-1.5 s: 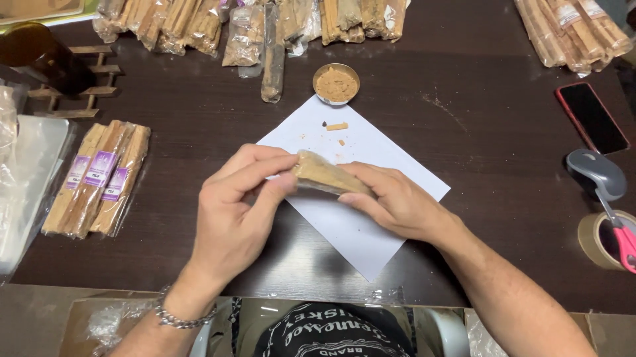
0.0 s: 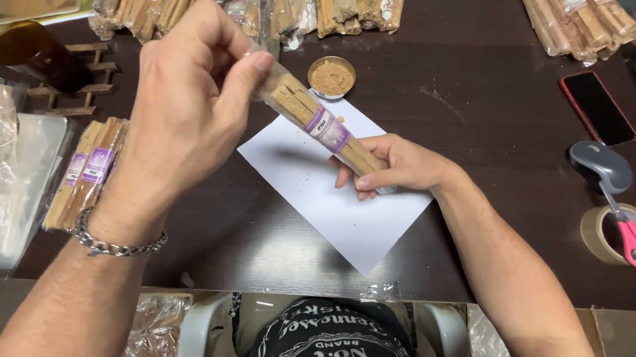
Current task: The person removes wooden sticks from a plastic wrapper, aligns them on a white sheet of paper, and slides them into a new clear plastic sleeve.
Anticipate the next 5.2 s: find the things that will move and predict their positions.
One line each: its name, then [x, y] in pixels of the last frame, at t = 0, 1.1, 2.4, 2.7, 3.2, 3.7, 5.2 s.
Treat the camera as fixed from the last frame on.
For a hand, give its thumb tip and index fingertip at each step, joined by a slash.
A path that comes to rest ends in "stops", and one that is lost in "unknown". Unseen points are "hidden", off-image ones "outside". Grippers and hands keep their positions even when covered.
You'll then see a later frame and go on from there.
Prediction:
plastic wrapper with purple label: [320, 124] [302, 127] [296, 141] [288, 130] [241, 150] [252, 163] [178, 121]
bunch of tan wooden sticks: [328, 131] [324, 139] [327, 152] [331, 147] [343, 159] [341, 162] [371, 161]
short broken stick piece: hidden hidden hidden hidden [357, 145] [346, 130] [346, 130]
left hand: [264, 50]/[244, 68] [265, 105]/[238, 60] [284, 112]/[275, 112] [253, 91]/[244, 98] [187, 125]/[184, 126] [242, 180]/[231, 142] [321, 169]/[329, 168]
right hand: [359, 187]/[333, 164] [360, 176]/[339, 166] [363, 187]/[335, 171] [362, 182]/[345, 171] [364, 175]/[356, 168] [372, 174]/[362, 148] [408, 177]/[407, 151]

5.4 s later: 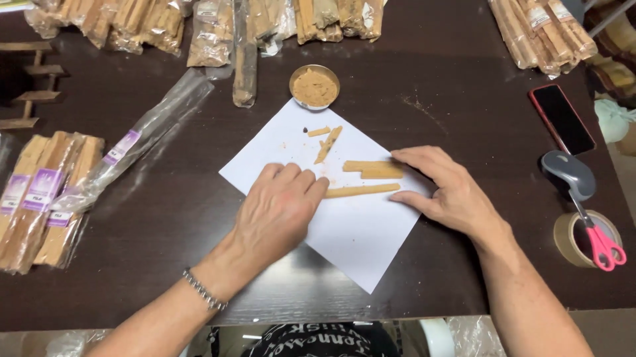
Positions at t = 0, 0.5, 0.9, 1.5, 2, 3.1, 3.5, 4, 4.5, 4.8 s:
bunch of tan wooden sticks: [360, 180] [348, 192] [350, 193] [361, 197] [361, 197] [356, 199] [355, 199] [352, 202] [354, 202] [358, 199]
short broken stick piece: [328, 145] [328, 145] [328, 145] [328, 145] [328, 145] [328, 145] [328, 145] [328, 145] [329, 141] [346, 177]
left hand: [309, 197]/[320, 192] [269, 191]/[276, 178] [268, 197]/[275, 180] [314, 207]/[322, 183] [315, 194]/[318, 190] [318, 199]/[315, 202] [318, 199]/[317, 201] [298, 131]/[290, 126] [318, 148]/[320, 132] [330, 187]/[340, 166]
right hand: [392, 196]/[392, 157] [396, 181]/[395, 146] [391, 182]/[383, 154] [401, 184]/[392, 158] [401, 190]/[393, 160] [401, 192]/[392, 167] [399, 192]/[389, 170] [405, 172]/[401, 156] [399, 188]/[393, 164] [401, 194]/[392, 163]

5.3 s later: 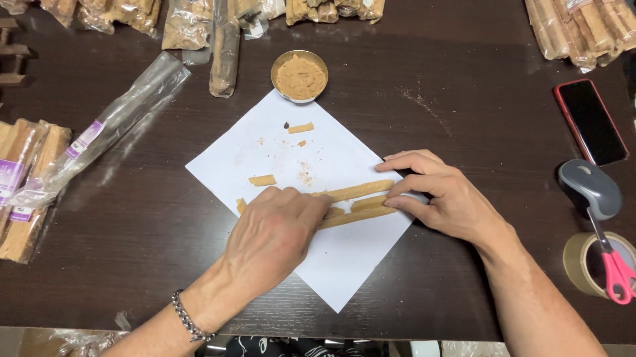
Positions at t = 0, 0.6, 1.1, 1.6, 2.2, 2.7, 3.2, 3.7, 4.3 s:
left hand: [312, 212]/[325, 205] [301, 220]/[316, 211] [295, 221]/[317, 211] [300, 221]/[321, 210] [307, 221]/[324, 213] [307, 220]/[325, 212] [316, 217]/[324, 211] [312, 250]/[302, 233] [297, 228]/[288, 214]
right hand: [387, 203]/[388, 201] [389, 205]/[388, 204] [389, 200]/[384, 201] [385, 203]/[382, 194] [383, 207]/[376, 200] [379, 208]/[370, 202] [384, 205]/[378, 184] [404, 230]/[391, 166] [387, 223]/[379, 168]

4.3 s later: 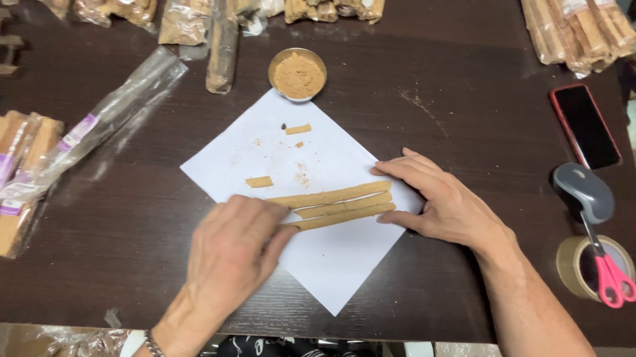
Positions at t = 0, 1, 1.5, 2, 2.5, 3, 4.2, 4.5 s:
small stick fragment: [259, 181] [271, 210] [276, 217] [282, 219] [287, 221] [289, 221] [291, 214] [292, 216]
left hand: [293, 225]/[284, 211] [258, 211]/[264, 206] [239, 224]/[258, 208] [266, 220]/[280, 206] [263, 220]/[285, 199] [263, 215]/[283, 201] [293, 238]/[287, 190] [293, 227]/[294, 185]
right hand: [384, 222]/[376, 167] [399, 188]/[408, 129] [401, 187]/[409, 128] [394, 189]/[390, 160] [394, 187]/[389, 159] [394, 195]/[388, 161] [374, 221]/[372, 163] [373, 218]/[370, 164]

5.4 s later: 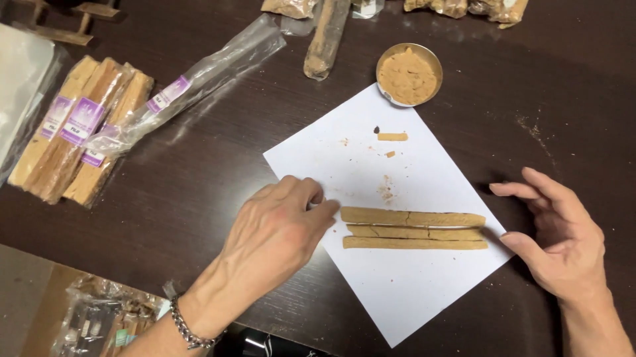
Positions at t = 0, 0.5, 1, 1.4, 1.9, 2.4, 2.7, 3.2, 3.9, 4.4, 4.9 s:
small stick fragment: hidden hidden [335, 221] [335, 217] [338, 218] [341, 230] [338, 232] [341, 229] [348, 231] stops
left hand: [332, 216]/[321, 211] [309, 220]/[325, 223] [305, 230]/[332, 230] [312, 227]/[340, 221] [335, 229]/[333, 226] [331, 236]/[336, 232] [330, 236]/[334, 231] [329, 233]/[335, 228] [326, 234]/[342, 231] [331, 232]/[339, 233] [343, 233]/[342, 236]
right hand: [504, 237]/[529, 171] [499, 233]/[524, 171] [499, 230]/[521, 171] [500, 229]/[521, 170] [497, 229]/[518, 170] [495, 230]/[517, 170] [492, 234]/[515, 171] [486, 237]/[504, 179] [491, 237]/[485, 221] [488, 253]/[490, 232] [483, 254]/[482, 234]

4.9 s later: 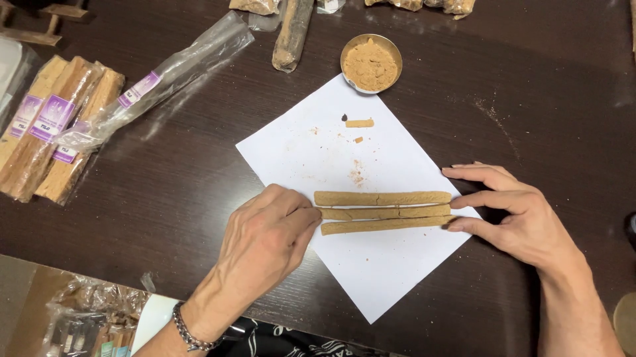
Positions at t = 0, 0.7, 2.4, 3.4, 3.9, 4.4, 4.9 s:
clear plastic sleeve: hidden hidden hidden [295, 340] [287, 321] [274, 307] [284, 313]
left hand: [315, 215]/[314, 219] [205, 280]/[205, 268] outside [179, 304]/[206, 304] [169, 282]/[197, 282] [169, 264]/[179, 272] [184, 266]/[194, 278]
right hand: [450, 229]/[449, 211] [482, 197]/[500, 145] [479, 289]/[483, 256] [393, 316]/[389, 336] [389, 334]/outside [387, 334]/[374, 343] [384, 338]/[373, 344]

